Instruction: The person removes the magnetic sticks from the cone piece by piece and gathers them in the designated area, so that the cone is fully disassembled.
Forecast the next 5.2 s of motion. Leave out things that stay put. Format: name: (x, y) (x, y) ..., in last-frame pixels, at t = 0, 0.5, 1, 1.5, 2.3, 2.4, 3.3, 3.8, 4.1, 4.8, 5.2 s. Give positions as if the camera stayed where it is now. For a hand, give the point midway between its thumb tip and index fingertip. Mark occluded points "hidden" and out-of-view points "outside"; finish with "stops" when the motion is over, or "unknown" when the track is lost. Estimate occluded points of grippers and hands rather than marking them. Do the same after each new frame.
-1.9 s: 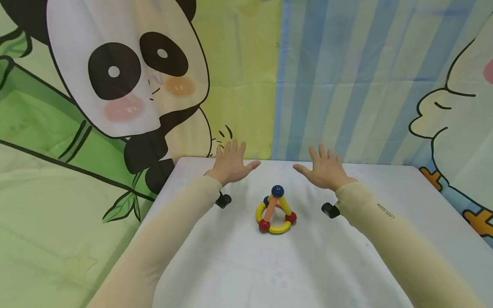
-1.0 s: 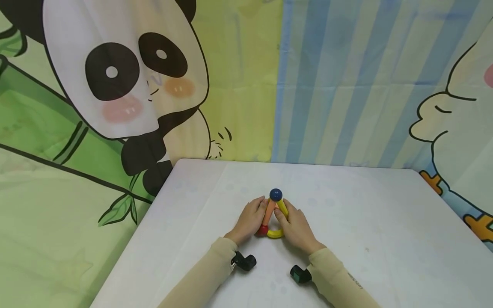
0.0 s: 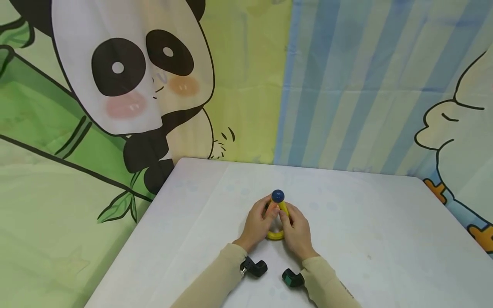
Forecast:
blue magnetic ball: (278, 196) (291, 204) (293, 198) (294, 196) (294, 197) (296, 197) (311, 198) (303, 193) (301, 192) stops
straight yellow magnetic stick: (284, 210) (294, 218) (292, 222) (291, 217) (292, 219) (293, 219) (287, 211) stops
straight yellow magnetic stick: hidden hidden hidden (286, 204) (286, 216) (286, 216) (280, 211) stops
left hand: (274, 202) (284, 216) (283, 214) (281, 212) (282, 214) (282, 215) (274, 213) stops
right hand: (279, 208) (288, 202) (287, 196) (290, 194) (295, 196) (297, 196) (311, 195) (302, 192) (301, 192) (307, 192) (295, 209)

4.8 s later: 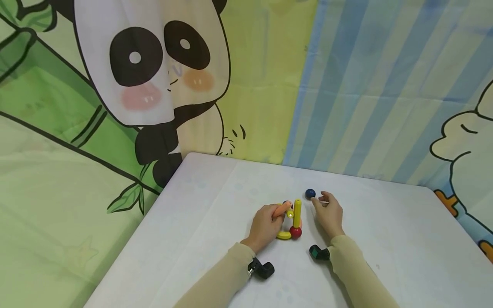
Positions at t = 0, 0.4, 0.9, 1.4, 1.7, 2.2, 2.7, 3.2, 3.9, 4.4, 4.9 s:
straight yellow magnetic stick: (297, 214) (297, 214) (297, 214) (311, 215) (315, 219) (315, 221) (305, 220) (305, 221) (309, 221) (321, 210) (335, 206)
straight yellow magnetic stick: (290, 213) (290, 213) (289, 220) (289, 222) (289, 220) (289, 214) (284, 205) (282, 203) stops
straight orange magnetic stick: (281, 210) (281, 211) (281, 212) (258, 206) (253, 205) (256, 203) (252, 191) stops
ring of curved magnetic sticks and balls: (286, 223) (286, 223) (287, 226) (286, 221) (286, 219) (286, 215) (281, 208) stops
left hand: (283, 214) (284, 212) (283, 213) (260, 194) (248, 193) (260, 197) (285, 217) stops
right hand: (317, 196) (305, 212) (296, 222) (305, 220) (311, 220) (320, 218) (311, 219) (312, 220) (317, 220) (329, 213) (343, 208)

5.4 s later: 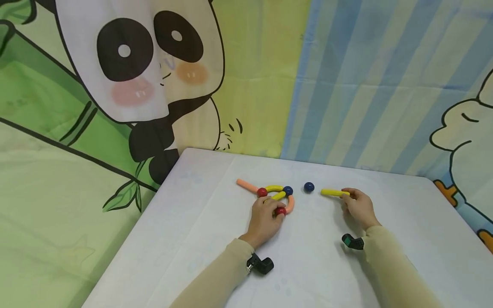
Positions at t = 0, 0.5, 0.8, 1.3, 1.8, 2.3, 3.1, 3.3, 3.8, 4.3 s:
straight yellow magnetic stick: (279, 197) (279, 197) (279, 197) (279, 197) (279, 197) (279, 197) (278, 201) (279, 202) (300, 196) (300, 206)
ring of curved magnetic sticks and balls: (277, 201) (277, 201) (277, 201) (277, 201) (277, 201) (277, 201) (278, 208) (278, 209) (275, 212) (263, 212)
left hand: (283, 211) (283, 211) (283, 212) (283, 211) (283, 212) (282, 209) (273, 198) (273, 197) (273, 200) (286, 208)
right hand: (343, 193) (344, 195) (344, 195) (344, 195) (345, 195) (348, 197) (286, 203) (283, 204) (291, 204) (287, 212)

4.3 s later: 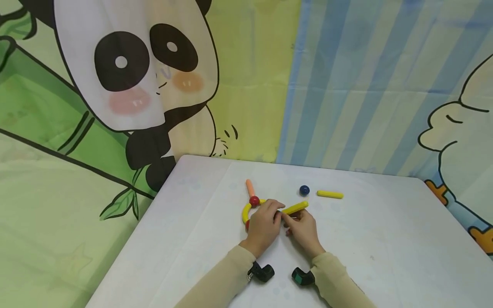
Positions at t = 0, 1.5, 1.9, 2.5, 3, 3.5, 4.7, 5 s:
straight yellow magnetic stick: (295, 208) (289, 217) (287, 219) (292, 220) (315, 212) (334, 205) (332, 201) (333, 200)
straight orange magnetic stick: (250, 188) (253, 182) (254, 181) (254, 181) (258, 183) stops
left hand: (281, 210) (271, 214) stops
right hand: (283, 214) (296, 221) (293, 224) (300, 222) (325, 212) (344, 204) (343, 202) (348, 202)

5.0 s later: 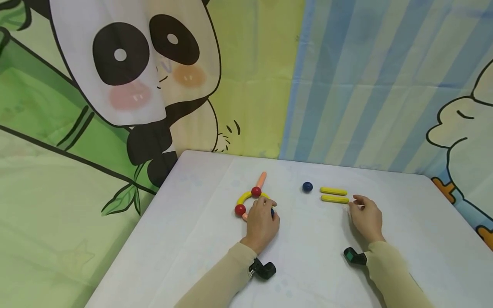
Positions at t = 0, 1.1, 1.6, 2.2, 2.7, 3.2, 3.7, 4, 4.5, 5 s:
straight orange magnetic stick: (261, 180) (279, 188) (291, 201) (298, 214) stops
left hand: (274, 210) (262, 207) (265, 211) (267, 212) (272, 205) (274, 206) stops
right hand: (352, 200) (303, 220) stops

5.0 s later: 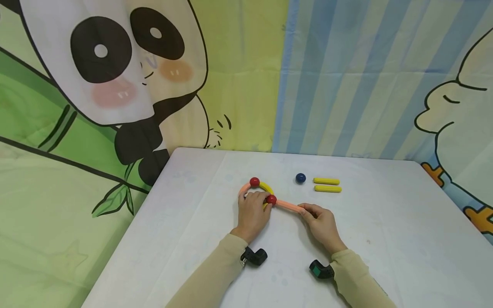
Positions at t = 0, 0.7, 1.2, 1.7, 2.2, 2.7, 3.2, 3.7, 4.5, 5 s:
straight orange magnetic stick: (290, 206) (293, 205) (306, 199) (320, 197) (328, 198) stops
ring of curved magnetic sticks and balls: (257, 197) (255, 197) (255, 197) (255, 197) (255, 197) (255, 197) (255, 197) (255, 197) (255, 197) (273, 202)
left hand: (269, 200) (268, 199) (268, 199) (269, 199) (269, 199) (268, 199) (268, 199) (268, 199) (269, 199) (282, 210)
right hand: (298, 209) (301, 206) (315, 199) (331, 197) (338, 199) (338, 198) (338, 198) (339, 197) (339, 201) (287, 212)

